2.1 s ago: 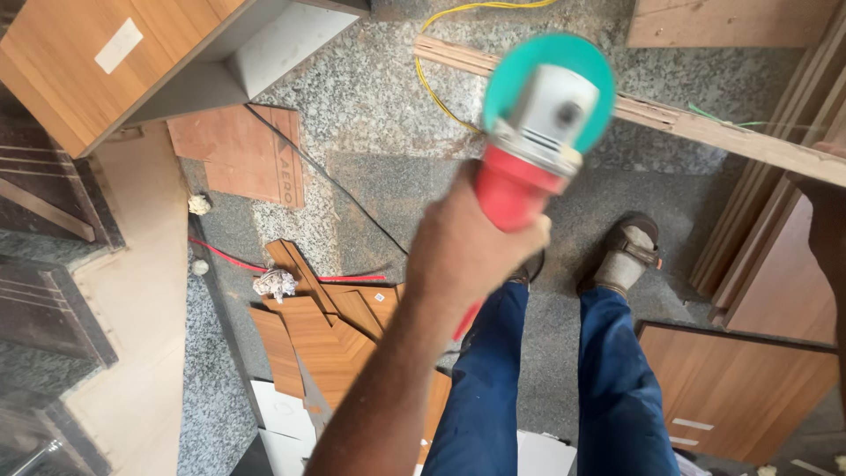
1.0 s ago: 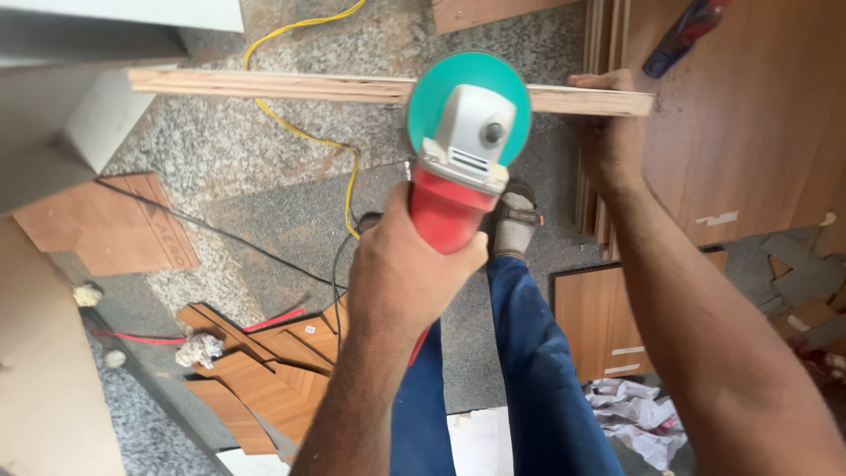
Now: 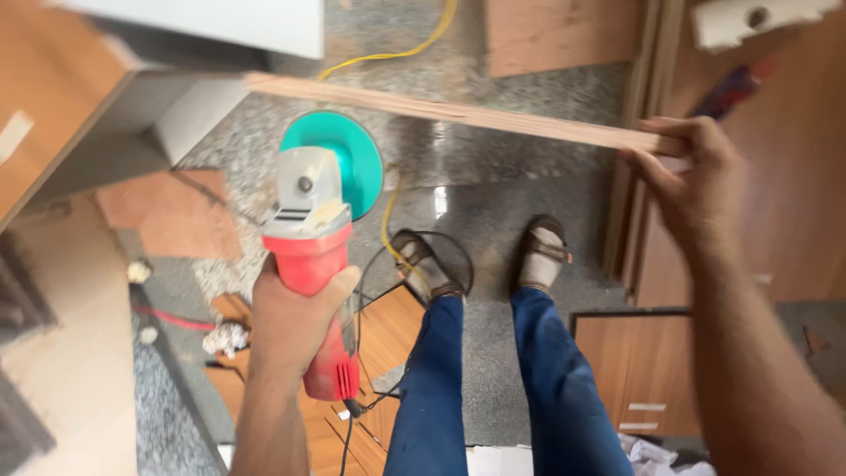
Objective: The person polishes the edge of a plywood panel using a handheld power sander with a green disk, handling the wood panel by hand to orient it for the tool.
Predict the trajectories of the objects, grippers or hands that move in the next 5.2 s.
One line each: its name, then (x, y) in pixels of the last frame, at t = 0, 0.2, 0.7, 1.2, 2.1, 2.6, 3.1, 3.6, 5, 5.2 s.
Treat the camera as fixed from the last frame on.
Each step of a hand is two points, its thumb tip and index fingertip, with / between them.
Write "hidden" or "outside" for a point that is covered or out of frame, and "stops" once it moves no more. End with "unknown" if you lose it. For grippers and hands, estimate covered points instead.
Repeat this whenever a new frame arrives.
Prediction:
red power sander with green disk: (312, 251) (256, 297) (218, 355) (217, 354) (199, 322) (198, 318) (198, 321) (210, 353) (232, 331) (243, 327)
laminated plywood panel: (465, 116) (457, 117) (488, 170) (431, 117) (503, 153) (513, 172) (499, 170) (465, 129) (520, 89) (511, 100)
left hand: (349, 271)/(323, 243) (293, 311)/(273, 290) (245, 358)/(227, 339) (248, 362)/(228, 342) (255, 341)/(238, 322) (265, 330)/(248, 310) (268, 327)/(252, 309) (240, 363)/(219, 346) (267, 345)/(241, 321) (272, 340)/(253, 322)
right hand: (625, 150)/(656, 133) (578, 170)/(616, 149) (367, 146)/(380, 140) (539, 134)/(545, 108) (628, 208)/(647, 188) (615, 227)/(628, 197) (598, 229)/(602, 190) (563, 161)/(602, 63) (654, 123)/(693, 116) (650, 141)/(690, 126)

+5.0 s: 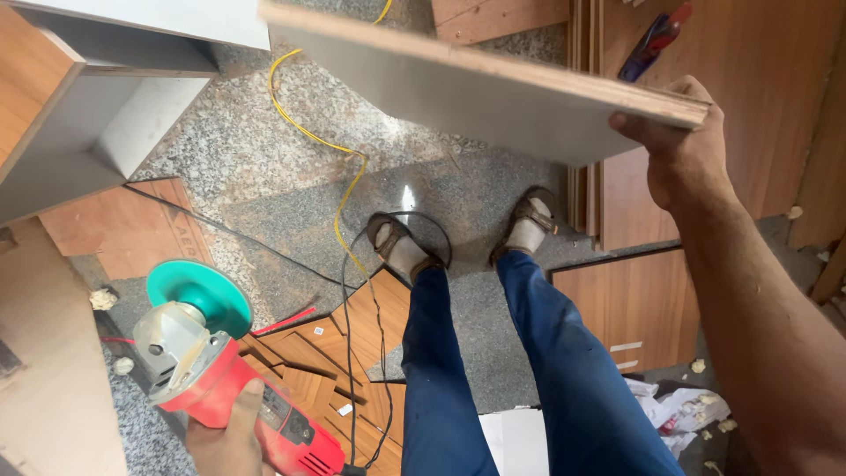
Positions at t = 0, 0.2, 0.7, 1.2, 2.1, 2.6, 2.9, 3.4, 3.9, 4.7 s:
red power sander with green disk: (215, 378) (227, 372) (222, 380) (243, 362) (369, 204) (408, 200) (375, 206) (370, 201) (484, 196) (460, 188)
laminated plywood panel: (482, 93) (475, 105) (483, 121) (499, 112) (374, 106) (369, 107) (367, 107) (363, 106) (341, 109) (345, 111)
left hand: (255, 386)/(224, 365) (261, 380)/(237, 364) (257, 381)/(233, 367) (278, 366)/(254, 355) (407, 218)/(361, 198) (446, 222)/(396, 198) (416, 220)/(368, 199) (413, 215)/(372, 194) (514, 227)/(453, 194) (502, 210)/(445, 182)
right hand: (616, 115)/(651, 104) (615, 133)/(650, 115) (598, 136)/(623, 113) (641, 134)/(658, 133) (512, 128)/(514, 112) (508, 128)/(512, 110) (504, 130)/(509, 110) (501, 130)/(508, 111) (509, 129)/(507, 117) (501, 134)/(503, 117)

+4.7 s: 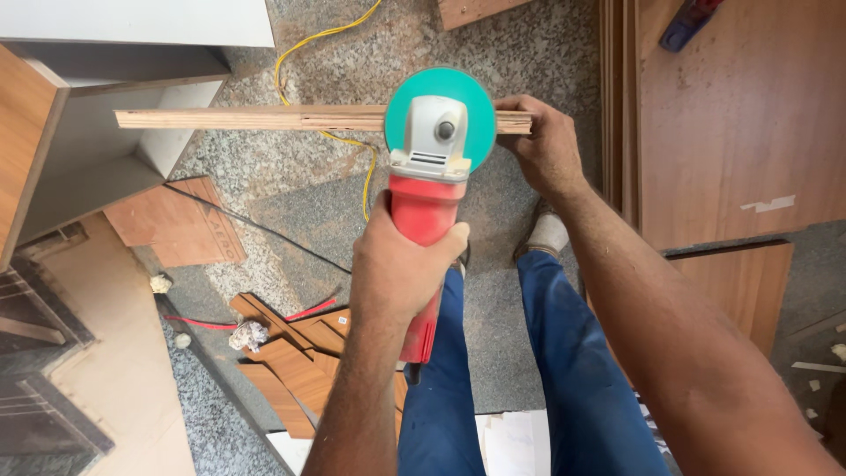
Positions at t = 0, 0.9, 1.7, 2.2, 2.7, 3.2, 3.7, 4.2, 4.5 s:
red power sander with green disk: (426, 202) (458, 204) (384, 208) (229, 260) (119, 368) (123, 393) (165, 359) (248, 332) (380, 293)
laminated plywood panel: (325, 119) (329, 115) (342, 113) (359, 107) (351, 117) (413, 163) (453, 146) (435, 133) (365, 126)
left hand: (467, 227)/(414, 194) (493, 234)/(435, 195) (421, 231)/(375, 206) (273, 267)/(246, 249) (159, 365)/(133, 349) (154, 392)/(137, 377) (194, 364)/(174, 346) (280, 343)/(249, 310) (418, 316)/(375, 276)
right hand: (494, 132)/(497, 112) (508, 120)/(507, 113) (493, 127)/(502, 104) (504, 113)/(503, 101) (500, 177)/(515, 151) (406, 180)/(430, 163) (455, 165)/(463, 135) (584, 165)/(593, 140) (533, 153)/(542, 133)

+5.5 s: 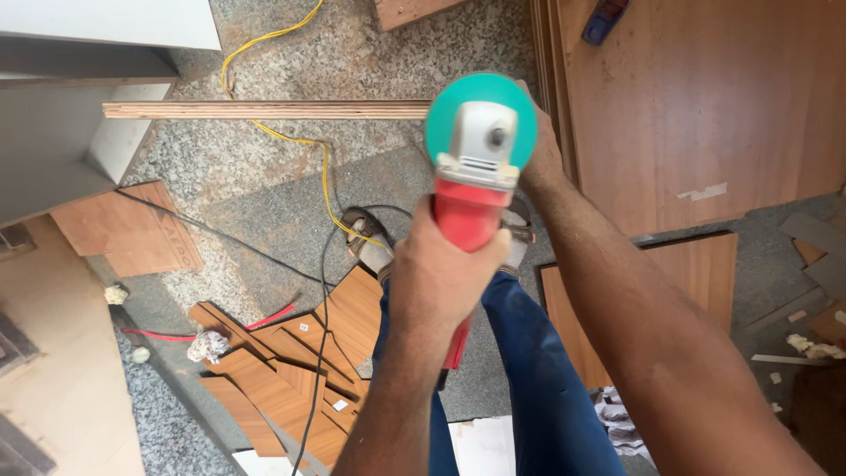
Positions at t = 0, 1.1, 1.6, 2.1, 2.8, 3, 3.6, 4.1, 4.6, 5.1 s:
red power sander with green disk: (469, 209) (436, 204) (458, 195) (452, 202) (428, 213) (471, 214) (476, 202) (452, 204) (444, 214) (440, 223)
left hand: (502, 236)/(447, 202) (479, 227)/(424, 196) (497, 224)/(441, 192) (491, 227)/(435, 200) (476, 229)/(419, 203) (504, 238)/(445, 203) (507, 231)/(450, 199) (489, 231)/(435, 203) (479, 240)/(427, 214) (476, 249)/(425, 219)

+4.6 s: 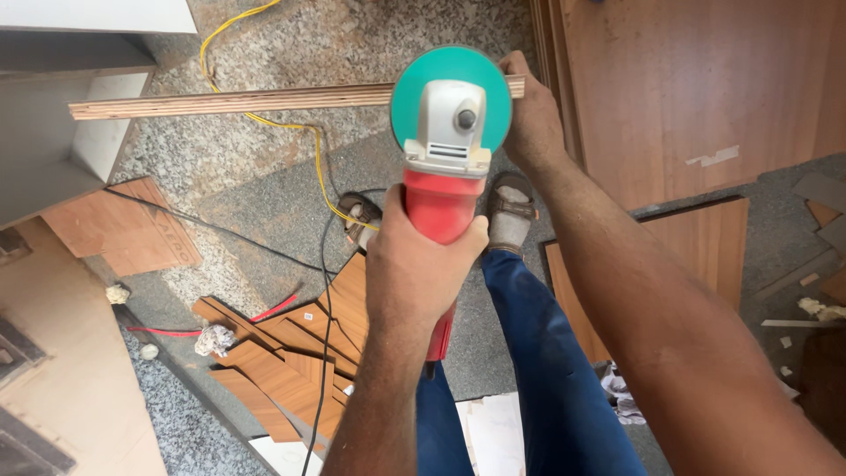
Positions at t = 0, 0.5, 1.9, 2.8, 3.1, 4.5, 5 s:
red power sander with green disk: (442, 198) (437, 209) (328, 214) (338, 218) (395, 219) (358, 186) (417, 175)
laminated plywood panel: (297, 98) (303, 97) (315, 110) (311, 102) (304, 97) (305, 88) (319, 88)
left hand: (479, 226)/(424, 199) (476, 235)/(421, 204) (372, 223)/(323, 194) (389, 226)/(338, 195) (436, 236)/(382, 205) (410, 200)/(352, 169) (455, 208)/(397, 175)
right hand: (486, 90)/(495, 83) (483, 91)/(496, 77) (481, 110)/(496, 87) (481, 103)/(497, 80) (478, 98)/(495, 77) (477, 92)/(497, 73) (497, 87)/(513, 71)

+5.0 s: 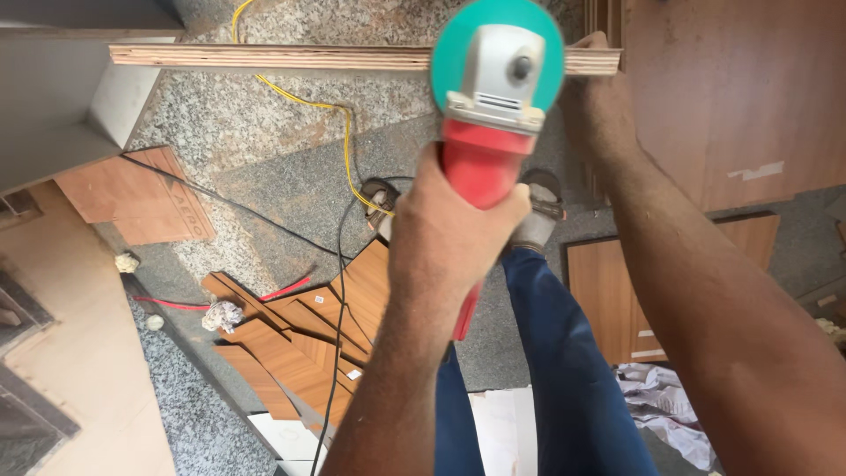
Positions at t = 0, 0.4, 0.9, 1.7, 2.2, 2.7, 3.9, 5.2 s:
red power sander with green disk: (484, 156) (424, 154) (386, 161) (279, 168) (322, 183) (303, 177) (427, 172) (462, 164)
laminated plywood panel: (365, 59) (373, 58) (380, 65) (396, 62) (397, 58) (395, 56) (386, 59) (400, 58)
left hand: (526, 194)/(458, 155) (467, 186)/(408, 153) (431, 187)/(377, 156) (323, 188)/(289, 159) (366, 204)/(323, 166) (350, 197)/(311, 162) (460, 209)/(403, 166) (494, 202)/(433, 156)
right hand: (554, 71)/(575, 54) (545, 79)/(569, 60) (553, 82)/(575, 63) (563, 78)/(582, 63) (558, 80)/(587, 54) (556, 81)/(587, 49) (559, 75)/(578, 57) (614, 41)/(597, 54)

